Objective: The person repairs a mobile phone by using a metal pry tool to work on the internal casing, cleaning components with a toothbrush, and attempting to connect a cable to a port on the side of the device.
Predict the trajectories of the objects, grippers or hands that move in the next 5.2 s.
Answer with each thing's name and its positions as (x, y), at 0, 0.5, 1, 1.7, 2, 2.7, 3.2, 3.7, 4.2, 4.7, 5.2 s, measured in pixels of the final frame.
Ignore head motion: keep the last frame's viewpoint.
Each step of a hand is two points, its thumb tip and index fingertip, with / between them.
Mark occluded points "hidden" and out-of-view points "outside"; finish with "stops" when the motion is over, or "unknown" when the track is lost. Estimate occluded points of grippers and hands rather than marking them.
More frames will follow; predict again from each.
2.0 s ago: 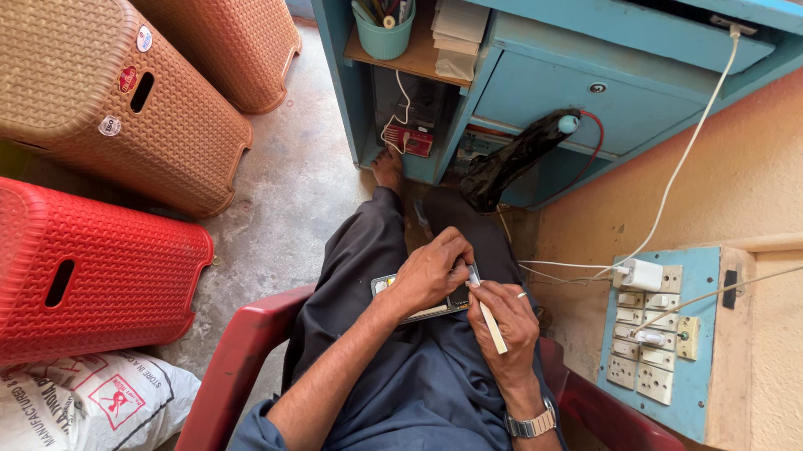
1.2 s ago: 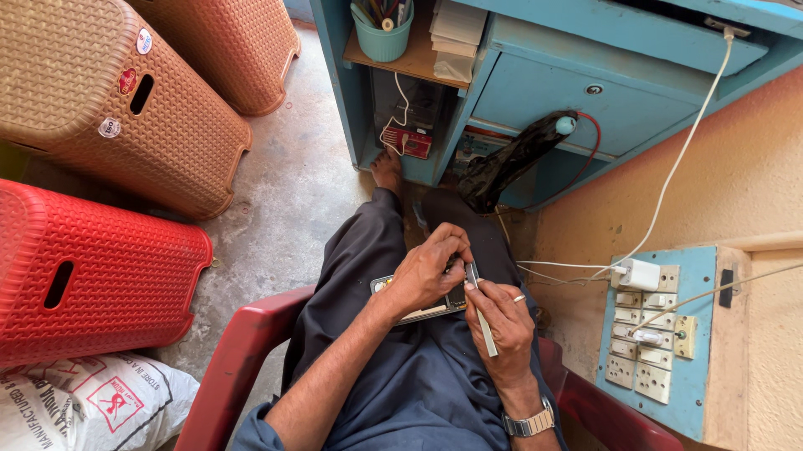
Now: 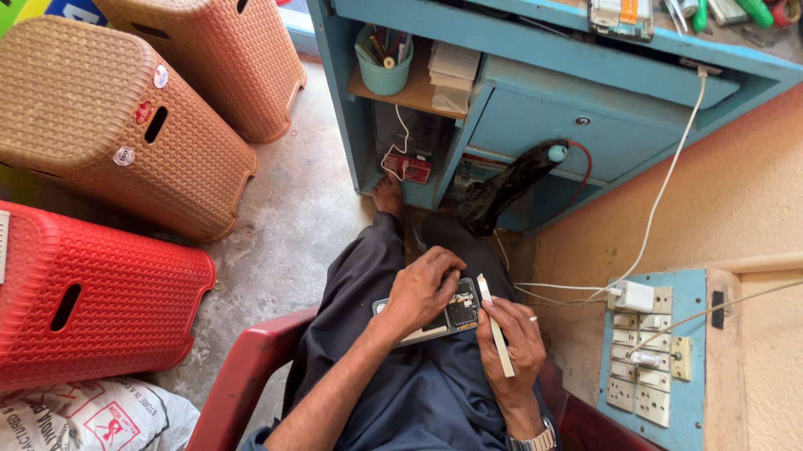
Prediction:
opened smartphone with exposed battery: (427, 313) (431, 304) (430, 304) (439, 302) stops
flat metal pry tool: (496, 327) (503, 318) (496, 316) (487, 319) (490, 317) (479, 316) (477, 317) (469, 322) stops
left hand: (457, 274)/(459, 267) (431, 221)/(431, 235) (425, 299)/(416, 261) (424, 295)/(427, 278) stops
right hand: (482, 313)/(487, 301) (489, 305)/(497, 293) (477, 296)/(481, 283) (468, 301)/(470, 287) (469, 299)/(472, 284) (463, 299)/(466, 287) (459, 300)/(462, 287) (452, 303)/(455, 290) stops

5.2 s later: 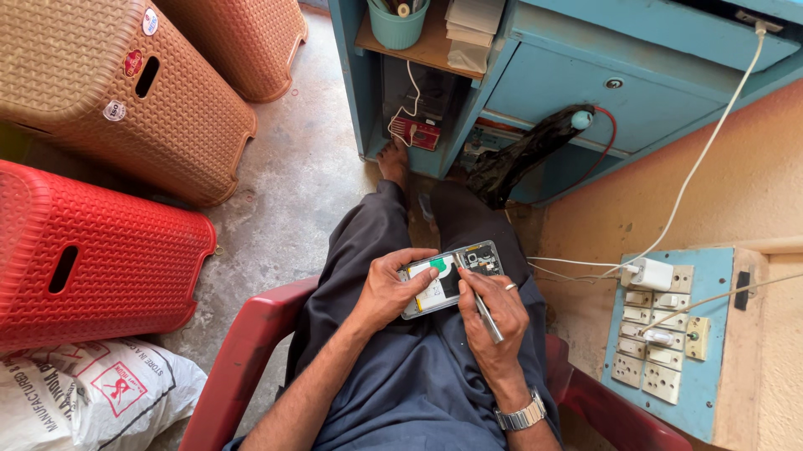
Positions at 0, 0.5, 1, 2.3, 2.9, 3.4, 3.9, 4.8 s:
flat metal pry tool: (478, 301) (477, 299) (473, 300) (488, 297) (479, 297) (483, 295) (492, 293) (491, 291)
left hand: (435, 272)/(435, 255) (435, 271)/(435, 254) (434, 271)/(434, 254) (435, 270)/(423, 233) stops
right hand: (461, 283)/(464, 269) (460, 283)/(462, 269) (455, 284)/(456, 270) (473, 276)/(473, 263) (462, 280)/(463, 266) (466, 275)/(469, 262) (474, 272)/(477, 259) (475, 272)/(477, 259)

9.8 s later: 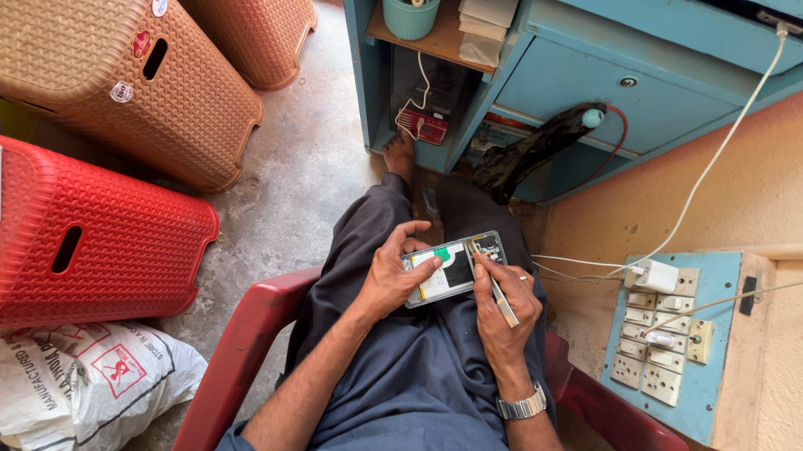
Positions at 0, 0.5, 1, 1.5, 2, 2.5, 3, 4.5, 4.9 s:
flat metal pry tool: (493, 284) (489, 286) (474, 290) (481, 286) (471, 292) (478, 287) (468, 295) (485, 286) (477, 289)
left hand: (438, 263)/(426, 226) (438, 262)/(426, 226) (439, 260)/(426, 224) (435, 268)/(421, 226) (434, 270)/(437, 270) (436, 272)/(441, 271) stops
right hand: (477, 268)/(479, 255) (474, 268)/(476, 254) (455, 275)/(458, 260) (467, 269)/(470, 253) (454, 270)/(457, 257) (464, 265)/(464, 252) (449, 271)/(450, 260) (473, 262)/(474, 251) (463, 268)/(468, 254)

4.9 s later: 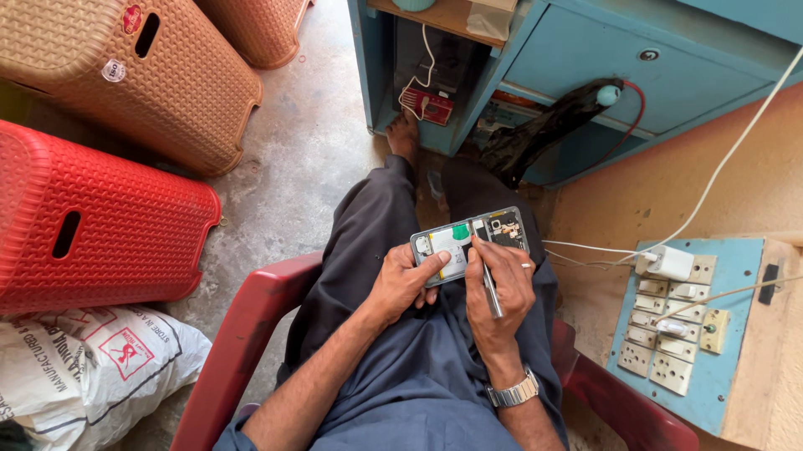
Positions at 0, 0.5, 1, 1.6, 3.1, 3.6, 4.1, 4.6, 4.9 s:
flat metal pry tool: (486, 276) (464, 281) (468, 277) (462, 283) (469, 277) (486, 271) (480, 271) (466, 277) (473, 273)
right hand: (471, 254)/(476, 239) (449, 260)/(451, 249) (454, 256)/(456, 245) (443, 261)/(446, 251) (454, 254)/(454, 242) (473, 248)/(475, 235) (464, 252)/(465, 240) (448, 257)/(451, 242) (458, 253)/(459, 239)

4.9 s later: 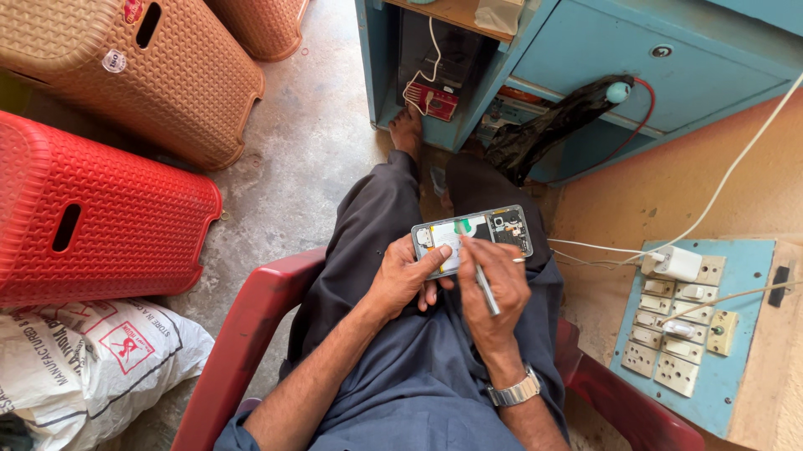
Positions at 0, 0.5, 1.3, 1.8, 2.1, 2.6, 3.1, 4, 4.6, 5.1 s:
flat metal pry tool: (478, 272) (480, 272) (466, 281) (460, 285) (467, 282) (462, 279) (460, 281) (457, 282) (504, 253) (501, 253)
left hand: (446, 247)/(449, 247) (446, 247)/(448, 246) (442, 249)/(447, 250) (442, 247)/(447, 249) (443, 249)/(447, 249) (440, 250)/(446, 250) (442, 248)/(446, 249) (442, 247)/(446, 248) (415, 236)/(394, 229) (419, 222)/(415, 228)
right hand: (463, 251)/(465, 237) (465, 251)/(467, 237) (450, 259)/(451, 245) (445, 261)/(446, 251) (449, 259)/(451, 247) (446, 260)/(446, 247) (446, 260)/(446, 245) (443, 260)/(443, 247) (484, 239)/(488, 221) (482, 239)/(486, 222)

